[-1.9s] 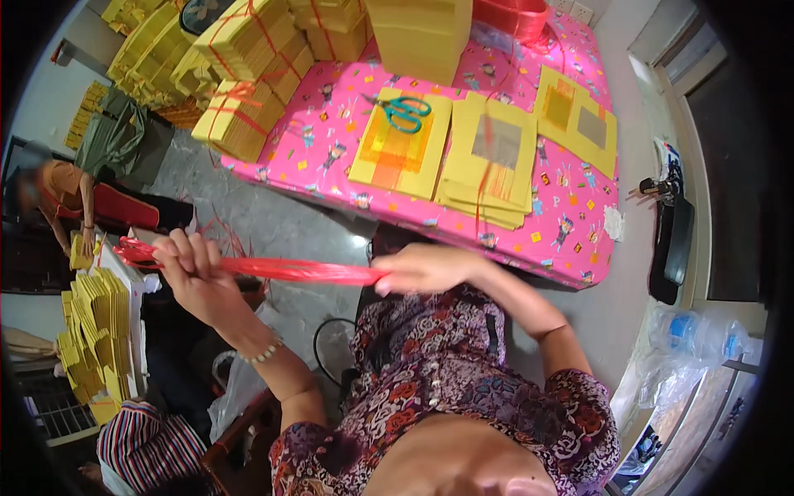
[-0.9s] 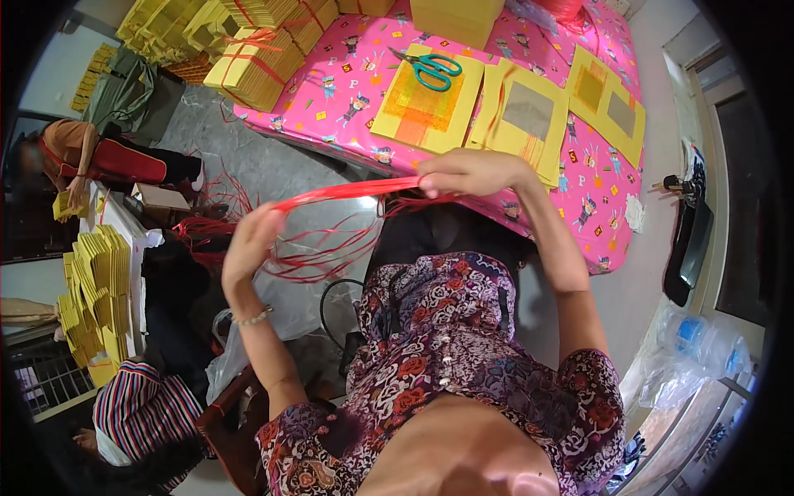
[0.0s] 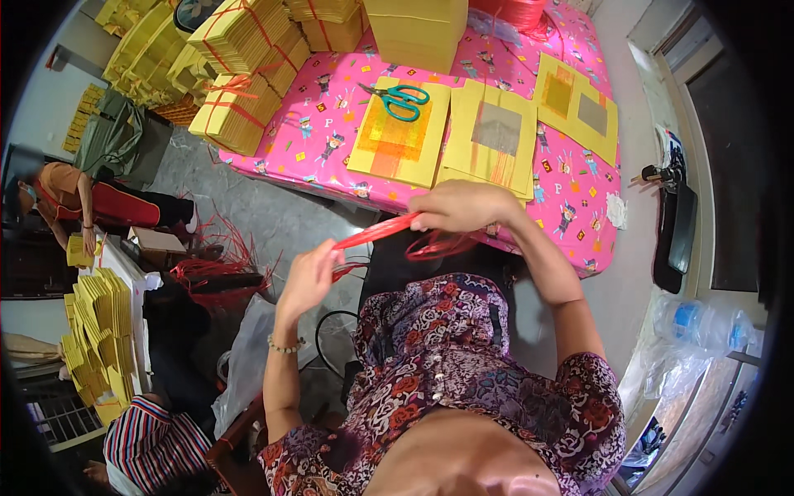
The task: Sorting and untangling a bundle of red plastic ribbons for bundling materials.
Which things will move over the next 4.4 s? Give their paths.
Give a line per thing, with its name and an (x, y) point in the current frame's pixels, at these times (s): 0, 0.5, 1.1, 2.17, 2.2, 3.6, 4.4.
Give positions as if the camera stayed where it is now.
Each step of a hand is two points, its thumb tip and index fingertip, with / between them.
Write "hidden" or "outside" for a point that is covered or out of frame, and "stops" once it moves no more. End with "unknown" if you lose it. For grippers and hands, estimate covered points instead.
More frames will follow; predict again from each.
bundle of red plastic ribbons: (378, 231) (387, 229) (394, 228) (398, 166) (399, 166) (287, 280) (354, 236)
left hand: (333, 254)/(335, 259) (352, 251)/(344, 222) (345, 259)/(344, 262) (404, 185)/(412, 180) (405, 185)/(411, 177) (162, 269)/(181, 279) (315, 250)/(313, 252)
right hand: (416, 227)/(424, 223) (409, 226)/(416, 220) (444, 209)/(451, 205) (410, 170)/(403, 168) (409, 171)/(401, 169) (385, 286)/(387, 286) (398, 231)/(404, 234)

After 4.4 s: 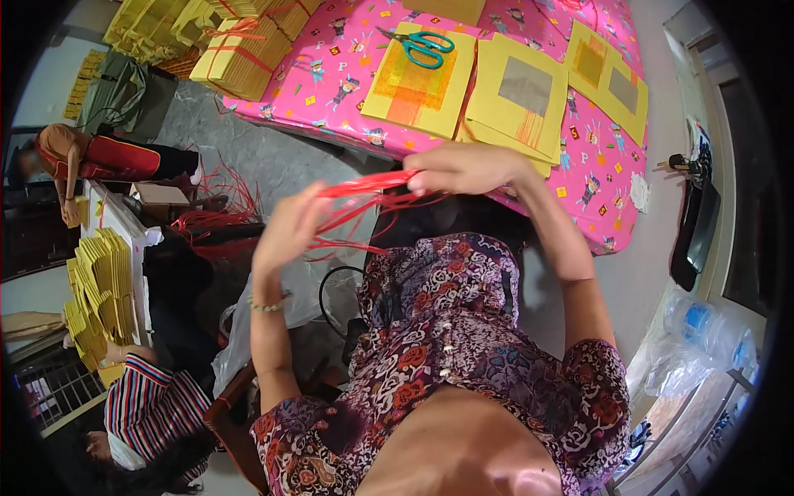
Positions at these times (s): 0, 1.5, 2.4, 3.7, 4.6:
bundle of red plastic ribbons: (366, 186) (390, 168) (402, 208) (437, 123) (446, 127)
left hand: (323, 199)/(320, 202) (314, 202)/(312, 191) (330, 219)/(333, 221) (422, 148)/(424, 142) (438, 139)/(442, 128)
right hand: (416, 183)/(421, 187) (460, 166)/(469, 159) (484, 213)/(497, 198) (484, 114)/(481, 105) (474, 110)/(449, 107)

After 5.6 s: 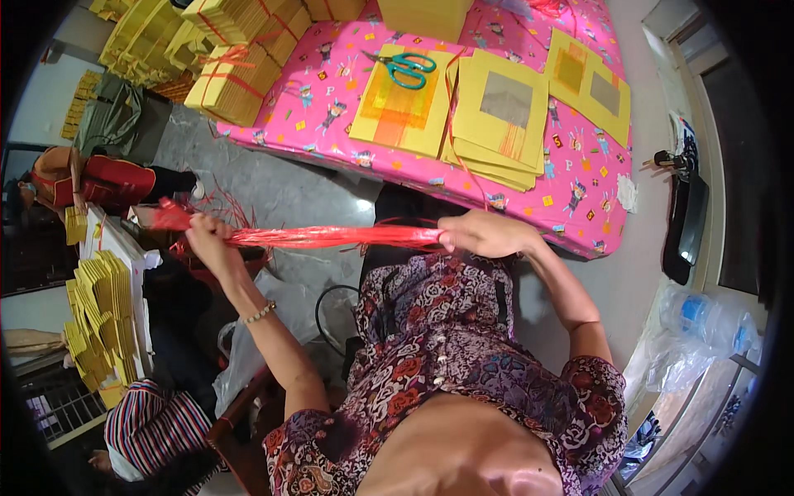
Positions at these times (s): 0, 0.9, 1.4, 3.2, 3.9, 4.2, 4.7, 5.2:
bundle of red plastic ribbons: (325, 237) (356, 219) (365, 211) (418, 183) (409, 184) (403, 140) (431, 139) (353, 221)
left hand: (198, 215)/(205, 221) (289, 237)/(291, 247) (352, 215)/(348, 187) (406, 196)/(411, 187) (401, 192)/(404, 179) (399, 163)/(407, 162) (426, 161)/(425, 134) (277, 157)/(296, 165)
right hand: (442, 243)/(449, 247) (427, 209)/(435, 214) (397, 210)/(410, 207) (434, 185)/(436, 179) (425, 184)/(425, 173) (443, 123)/(439, 116) (440, 125)/(411, 118) (376, 258)/(372, 251)

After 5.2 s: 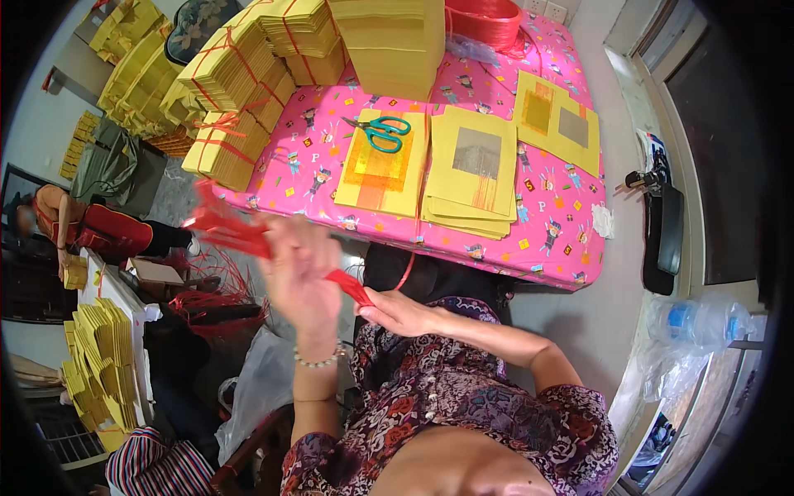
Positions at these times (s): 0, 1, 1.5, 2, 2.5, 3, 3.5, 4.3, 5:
bundle of red plastic ribbons: (341, 280) (325, 305) (296, 302) (302, 287) (357, 274) (374, 259) (386, 272) (401, 261) (403, 191)
left hand: (272, 231)/(289, 237) (337, 278)/(331, 256) (300, 298)/(300, 309) (202, 322)/(212, 330) (325, 291)/(314, 249) (308, 301)/(309, 313) (396, 280)/(397, 256) (414, 275)/(409, 237) (394, 226)/(403, 225)
right hand: (365, 311)/(362, 304) (338, 281)/(342, 274) (307, 303)/(313, 293) (417, 261)/(429, 253) (394, 275)/(405, 265) (444, 238)/(446, 238) (397, 275)/(405, 263) (418, 261)/(422, 250) (434, 180)/(430, 175)

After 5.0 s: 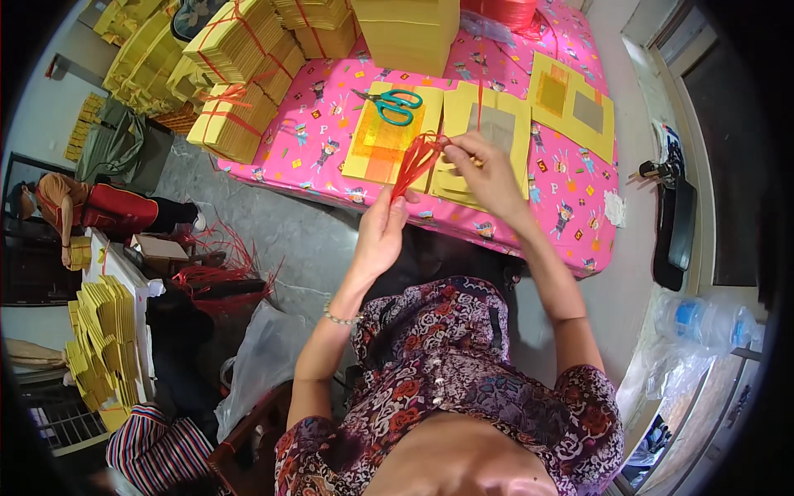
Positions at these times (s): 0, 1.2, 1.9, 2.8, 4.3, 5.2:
bundle of red plastic ribbons: (413, 165) (307, 203) (312, 293) (304, 323) (387, 237) (395, 233)
left hand: (403, 201)/(412, 200) (348, 202)/(360, 200) (177, 272)/(182, 277) (281, 325)/(282, 334) (338, 285)/(335, 259) (396, 234)/(389, 212)
right hand: (446, 155)/(442, 150) (392, 219)/(386, 218) (425, 288)/(430, 288) (338, 325)/(348, 301) (433, 220)/(440, 211) (431, 222)/(433, 211)

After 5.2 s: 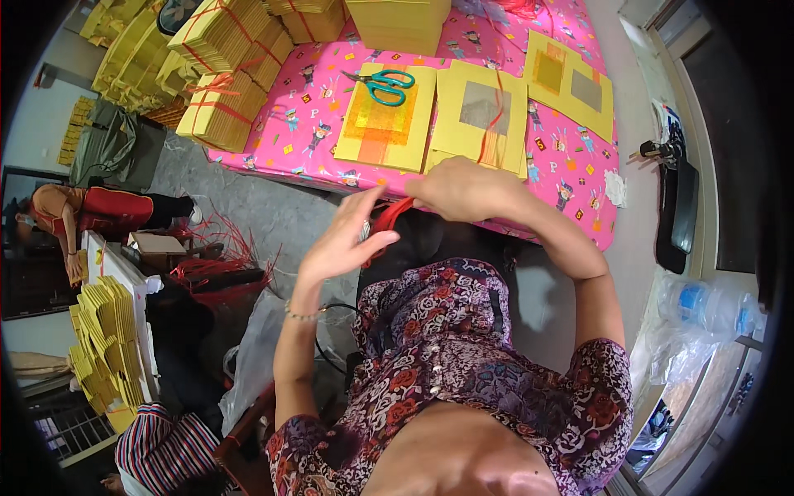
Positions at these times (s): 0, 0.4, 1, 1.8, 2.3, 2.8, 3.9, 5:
bundle of red plastic ribbons: (390, 217) (400, 179) (413, 152) (287, 275) (367, 254) (357, 254) (370, 236) (389, 225)
left hand: (390, 217)/(382, 195) (394, 198)/(404, 200) (416, 175)/(417, 160) (150, 260)/(176, 264) (284, 234)/(266, 212) (313, 269)/(314, 278) (307, 265)/(307, 272) (351, 256)/(341, 226)
right hand: (427, 204)/(428, 193) (446, 167)/(445, 160) (420, 154)/(408, 147) (397, 292)/(402, 291) (417, 244)/(430, 245) (407, 255)/(415, 255) (435, 226)/(445, 217) (443, 211)/(447, 201)

